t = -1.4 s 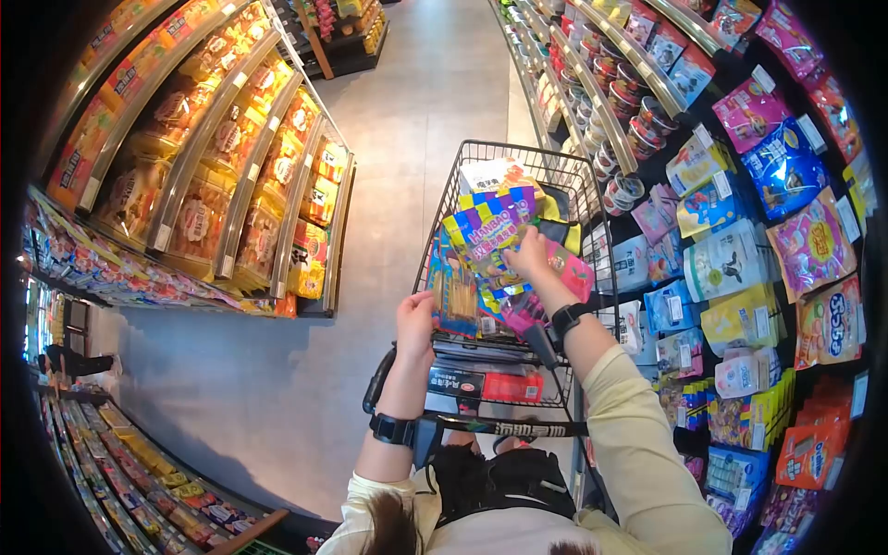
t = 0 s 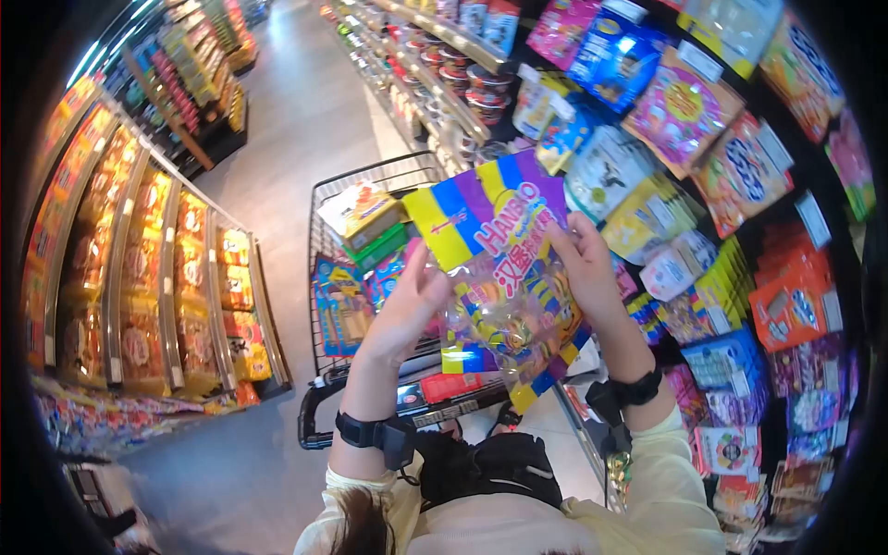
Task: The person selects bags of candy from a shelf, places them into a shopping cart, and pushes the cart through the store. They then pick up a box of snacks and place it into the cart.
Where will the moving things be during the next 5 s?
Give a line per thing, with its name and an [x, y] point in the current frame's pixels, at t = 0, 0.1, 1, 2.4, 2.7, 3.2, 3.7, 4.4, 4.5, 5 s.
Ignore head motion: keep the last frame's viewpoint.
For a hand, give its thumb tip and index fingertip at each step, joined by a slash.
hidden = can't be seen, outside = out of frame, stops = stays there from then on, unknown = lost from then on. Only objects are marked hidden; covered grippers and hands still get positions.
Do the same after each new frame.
striped Hanbao gummy bag: [511, 271] [565, 281] [653, 377] [642, 336] [641, 334] [646, 326] stops
striped Hanbao gummy bag: [483, 298] [533, 302] [622, 381] [584, 344] [586, 345] [597, 343] [607, 344] [624, 342] stops
left hand: [449, 273]/[437, 239] [525, 294]/[502, 251] [627, 361]/[616, 358] [580, 336]/[578, 336] [581, 337]/[579, 338] [593, 334]/[590, 336] [602, 335]/[599, 335] [622, 328]/[621, 326] stops
right hand: [549, 228]/[547, 235] [610, 248]/[606, 256] [671, 376]/[671, 371] [642, 343]/[638, 343] [641, 340]/[637, 342] [648, 330]/[648, 330] [635, 352]/[640, 350] [638, 351]/[635, 352] [642, 347]/[638, 347] [646, 346]/[644, 345]

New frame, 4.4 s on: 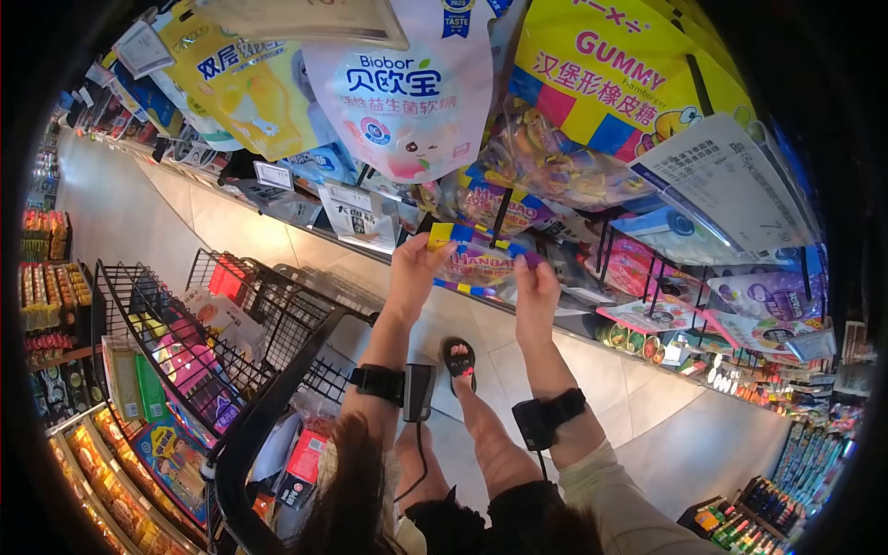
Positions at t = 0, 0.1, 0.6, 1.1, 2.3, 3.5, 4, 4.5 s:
striped Hanbao gummy bag: [479, 264] [480, 255] [492, 246] [490, 246] [484, 248] [488, 231] stops
left hand: [454, 246]/[454, 241] [453, 239]/[454, 232] [465, 229]/[465, 224] [462, 229]/[461, 222] [457, 229]/[456, 224] [462, 213]/[460, 210] [458, 206]/[458, 191] [455, 208]/[454, 187]
right hand: [521, 259]/[516, 261] [521, 252]/[517, 251] [532, 240]/[529, 236] [528, 240]/[524, 241] [525, 240]/[521, 239] [527, 228]/[529, 221] [531, 231]/[536, 229] [545, 199]/[555, 190]

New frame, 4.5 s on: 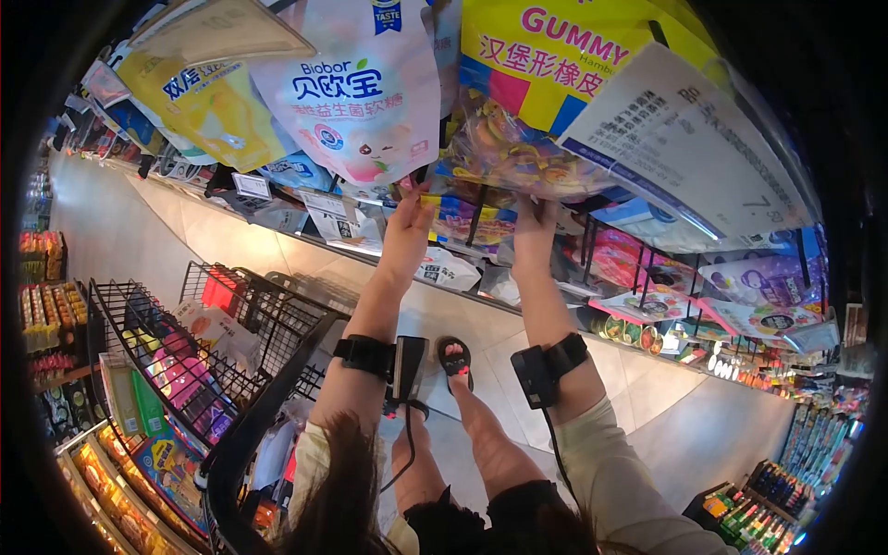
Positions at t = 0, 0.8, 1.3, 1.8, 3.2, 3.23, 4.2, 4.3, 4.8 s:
black wire shopping cart: [194, 388] [194, 388] [194, 388] [194, 388] [194, 388] [194, 388] [194, 388] [194, 388] [174, 453]
striped Hanbao gummy bag: [472, 226] [471, 234] [474, 226] [473, 221] [472, 223] [472, 222] [476, 200] stops
left hand: [432, 207]/[430, 186] [439, 210]/[422, 188] [430, 225]/[421, 207] [406, 243]/[405, 235] [388, 423]/[387, 416] [389, 423]/[387, 416] unknown
right hand: [525, 192]/[535, 183] [523, 202]/[517, 201] [535, 210]/[532, 204] [526, 223]/[530, 214] [522, 185]/[525, 177] [522, 186]/[524, 177] [198, 542]/[190, 518] outside/[180, 539] [220, 537]/[186, 499]

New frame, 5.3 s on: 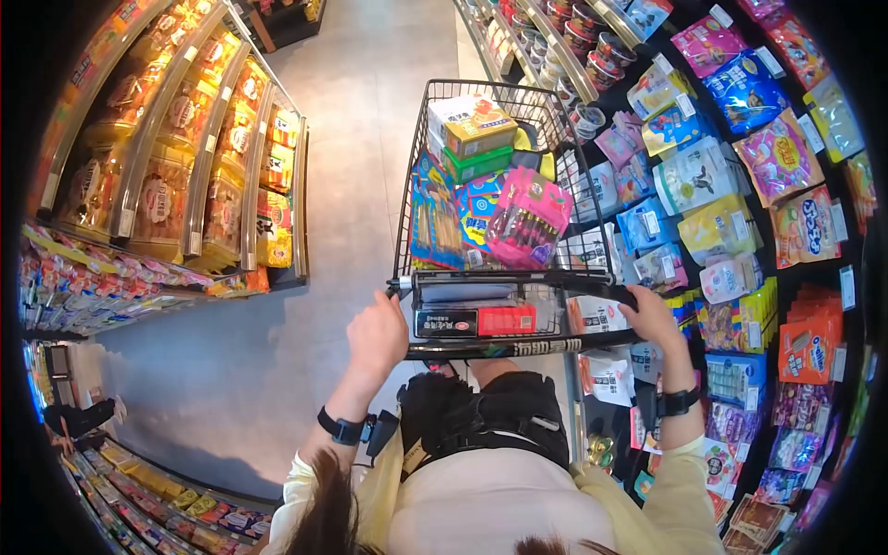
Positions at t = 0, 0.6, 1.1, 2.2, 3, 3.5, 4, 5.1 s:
pink snack bag: [527, 219] [533, 214] [561, 225] [548, 199] stops
blue straw candy bags: [480, 211] [480, 211] [480, 211] [507, 188] [430, 139] [395, 199] [392, 183] [310, 271]
left hand: [395, 300]/[384, 310] [395, 305]/[383, 311] [392, 301]/[383, 307] [394, 310]/[379, 313] [464, 186]/[438, 165] [351, 217]/[373, 192] [377, 223]/[377, 200] [298, 286]/[296, 283]
right hand: [622, 305]/[630, 281] [490, 230]/[490, 226] [559, 226]/[559, 225] [550, 179]/[540, 175] [474, 235]/[471, 213] [476, 195]/[460, 166] [450, 165]/[442, 165] [549, 232]/[543, 220]

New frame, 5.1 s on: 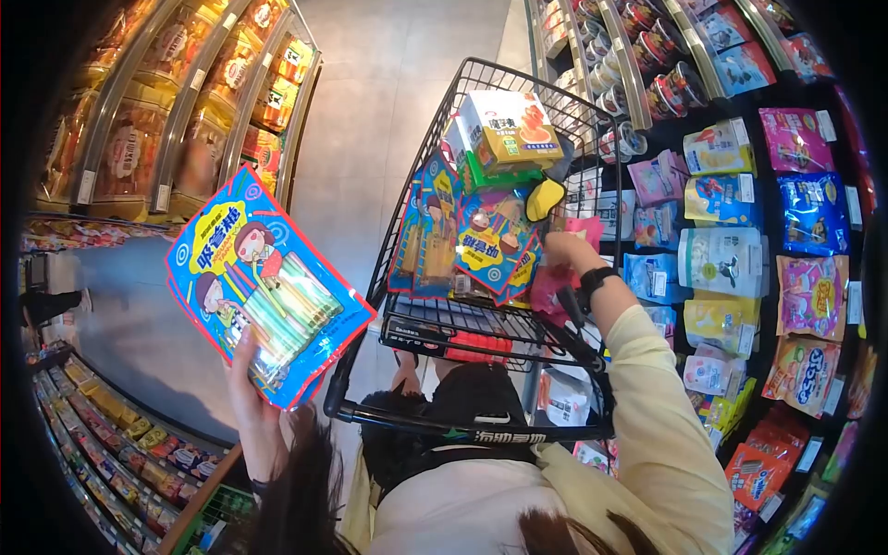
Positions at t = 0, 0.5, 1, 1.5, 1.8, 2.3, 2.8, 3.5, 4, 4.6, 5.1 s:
blue straw candy bags: [268, 287] [270, 294] [273, 301] [308, 259] [433, 308] [401, 332] [422, 345] [216, 316] [216, 303] [459, 238] [435, 223]
blue straw candy bags: [493, 247] [491, 245] [553, 251] [567, 266] [507, 375] [467, 366] [431, 350] [224, 315] [223, 298] [475, 231] [444, 226]
blue straw candy bags: [426, 233] [426, 233] [426, 233] [426, 233] hidden hidden hidden [436, 235] [488, 215] [513, 246] [460, 232]
right hand: [552, 272]/[550, 253] [505, 253]/[527, 247] [569, 242]/[566, 233] [659, 237]/[638, 215] [557, 300]/[537, 272] [471, 333]/[460, 304] [377, 317]/[339, 280] [408, 229]/[462, 200] [493, 212]/[510, 178] [505, 234]/[532, 198] [455, 231]/[478, 207]

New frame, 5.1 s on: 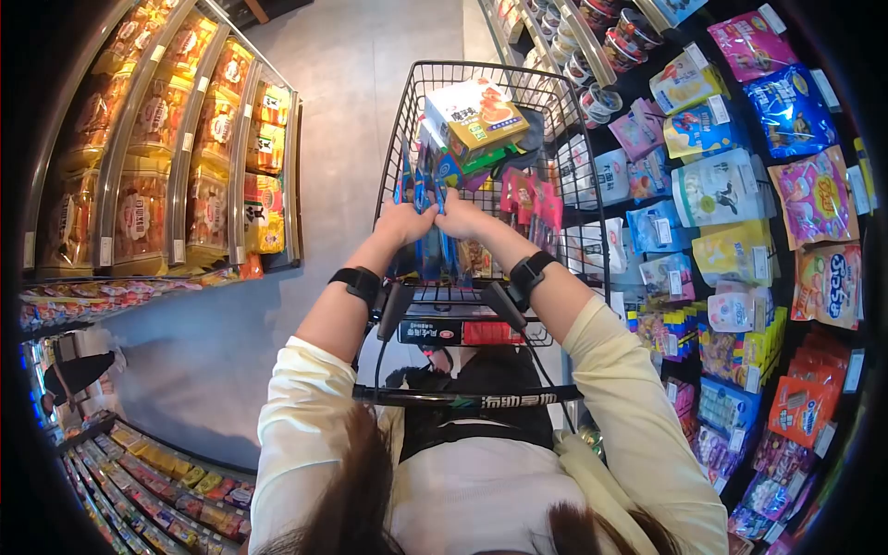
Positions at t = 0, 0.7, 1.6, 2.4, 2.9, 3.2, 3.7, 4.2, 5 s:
black wire shopping cart: [486, 211] [486, 211] [485, 212] [474, 239] [432, 308] [405, 345] [370, 387] [350, 424] [386, 485]
blue straw candy bags: [416, 215] [421, 211] [431, 200] stops
blue straw candy bags: [429, 218] [434, 214] [456, 203] stops
blue straw candy bags: [444, 219] [449, 215] [480, 210] stops
left hand: [439, 216]/[416, 218] [436, 215]/[412, 171] [355, 344]/[339, 301] [329, 344]/[327, 310] [278, 373]/[272, 359] [257, 397]/[247, 385] [225, 403]/[219, 389] [206, 408]/[205, 397] [240, 445]/[240, 437]
right hand: [436, 219]/[456, 193] [439, 228]/[451, 199] [600, 360]/[619, 333] [576, 398]/[591, 392] [503, 478]/[530, 461] [460, 494]/[487, 483] [390, 518]/[402, 518] [342, 537]/[354, 540] outside

